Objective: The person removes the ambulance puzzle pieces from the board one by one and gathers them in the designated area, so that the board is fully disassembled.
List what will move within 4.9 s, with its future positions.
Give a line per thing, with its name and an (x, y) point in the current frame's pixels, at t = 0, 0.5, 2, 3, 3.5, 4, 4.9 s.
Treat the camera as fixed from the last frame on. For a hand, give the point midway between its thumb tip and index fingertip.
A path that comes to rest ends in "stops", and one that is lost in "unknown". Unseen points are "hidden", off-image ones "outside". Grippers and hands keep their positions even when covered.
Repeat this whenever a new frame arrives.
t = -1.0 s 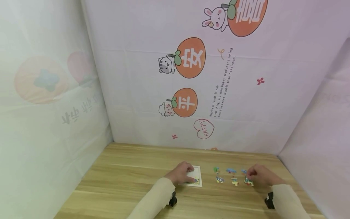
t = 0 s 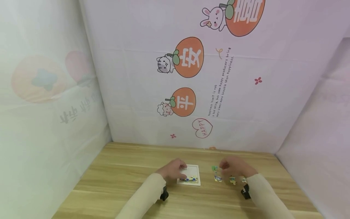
yellow puzzle piece with a dark blue stripe: (183, 180) (183, 180) (183, 177) (220, 186) (221, 190) stops
left hand: (190, 173) (185, 176) stops
right hand: (224, 171) (194, 175) (187, 173) (224, 182) (225, 187) (221, 182) (196, 179)

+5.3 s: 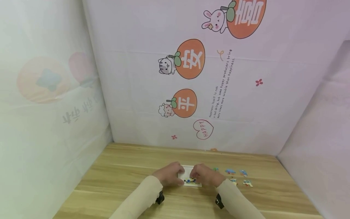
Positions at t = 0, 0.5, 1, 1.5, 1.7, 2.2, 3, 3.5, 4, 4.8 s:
yellow puzzle piece with blue and black spots: (189, 181) (189, 181) (189, 181) (193, 177) (201, 179) (231, 182) (237, 193) stops
right hand: (196, 181) (197, 181) (196, 179) (201, 174) (208, 175) (236, 179) (245, 191) (237, 184) (209, 177) (201, 181)

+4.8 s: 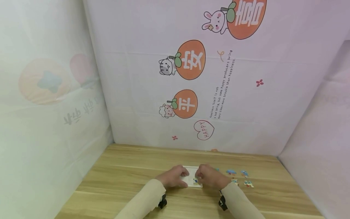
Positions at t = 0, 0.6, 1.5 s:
yellow, white and blue corner puzzle piece: (196, 181) (197, 180) (241, 188)
right hand: (202, 182) (203, 177) (247, 184)

